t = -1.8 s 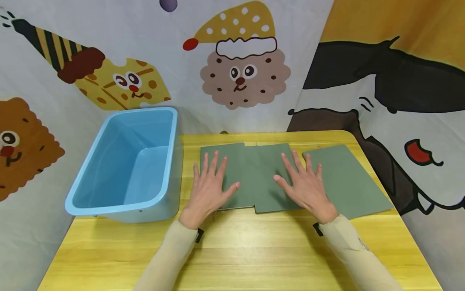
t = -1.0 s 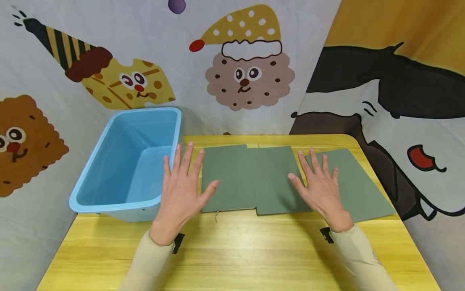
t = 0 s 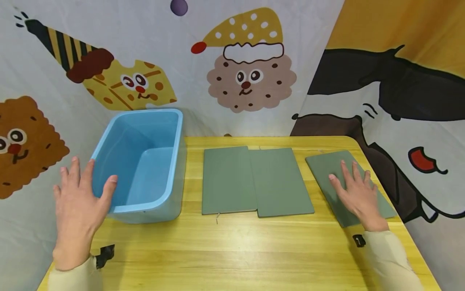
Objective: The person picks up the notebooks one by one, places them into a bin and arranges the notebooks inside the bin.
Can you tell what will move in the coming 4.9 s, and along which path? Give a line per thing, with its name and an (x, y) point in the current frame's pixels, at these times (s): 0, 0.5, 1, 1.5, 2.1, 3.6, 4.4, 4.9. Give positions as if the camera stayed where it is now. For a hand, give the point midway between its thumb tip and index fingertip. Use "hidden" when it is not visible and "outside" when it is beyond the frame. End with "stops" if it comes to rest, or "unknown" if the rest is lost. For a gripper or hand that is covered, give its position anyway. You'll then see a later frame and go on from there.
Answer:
green notebook: (349, 187) (349, 187) (348, 187) (348, 187) (343, 190) (300, 170) (220, 159) (184, 154)
blue plastic bin: (134, 166) (134, 166) (137, 166) (144, 164) (146, 165) (145, 165) (144, 166) (134, 169)
left hand: (100, 169) (90, 170) (97, 172) (104, 172) stops
right hand: (340, 170) (367, 175) (362, 183) (363, 183) (358, 182) (329, 158) (253, 141) (213, 134)

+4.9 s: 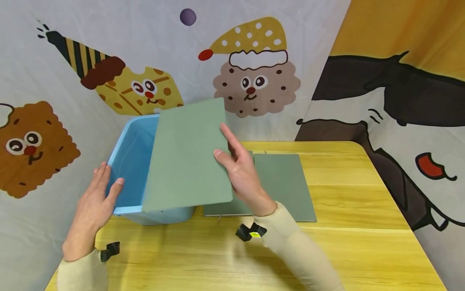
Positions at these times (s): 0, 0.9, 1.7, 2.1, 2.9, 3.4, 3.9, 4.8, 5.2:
green notebook: (190, 156) (157, 160) (149, 164) (165, 178) stops
blue plastic bin: (142, 170) hidden (152, 169) (153, 168) (153, 168) hidden hidden hidden hidden
right hand: (219, 137) (176, 135) (157, 146) (167, 139) (244, 160) (278, 169) (292, 182) (299, 174) (306, 169)

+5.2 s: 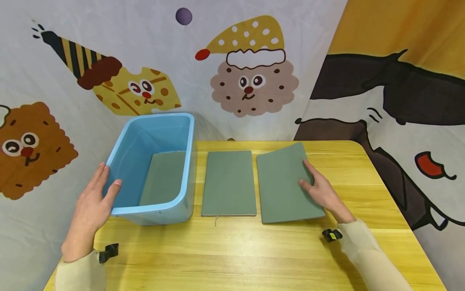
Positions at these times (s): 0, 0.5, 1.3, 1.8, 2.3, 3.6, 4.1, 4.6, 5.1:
green notebook: (288, 185) (290, 184) (293, 176) (288, 170) (282, 166) (202, 153) (178, 152) (160, 160) (152, 164)
right hand: (304, 169) (309, 168) (316, 160) (314, 155) (310, 150) (234, 134) (209, 134) (187, 140) (178, 144)

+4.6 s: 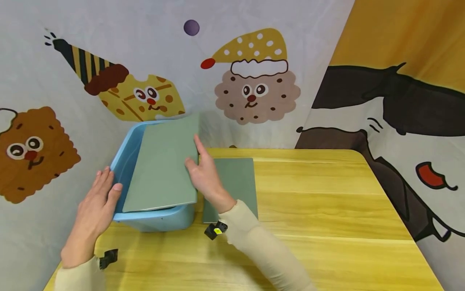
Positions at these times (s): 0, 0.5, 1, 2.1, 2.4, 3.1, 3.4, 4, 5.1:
green notebook: (164, 165) (156, 169) (152, 171) (166, 182) stops
right hand: (192, 145) (182, 149) (169, 151) (213, 174) (226, 181) (235, 210) (237, 210) (248, 203) (250, 185)

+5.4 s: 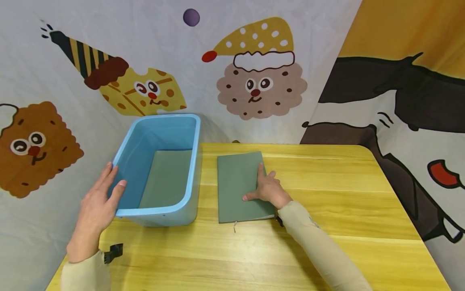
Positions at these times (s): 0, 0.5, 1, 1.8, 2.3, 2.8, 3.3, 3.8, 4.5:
green notebook with ribbon bookmark: (244, 187) (244, 186) (244, 186) (251, 181) (254, 170) (243, 161) (223, 158) (197, 158) (173, 159)
right hand: (254, 180) (256, 178) (260, 173) (269, 166) (279, 158) (276, 147) (256, 144) (228, 140) (197, 139)

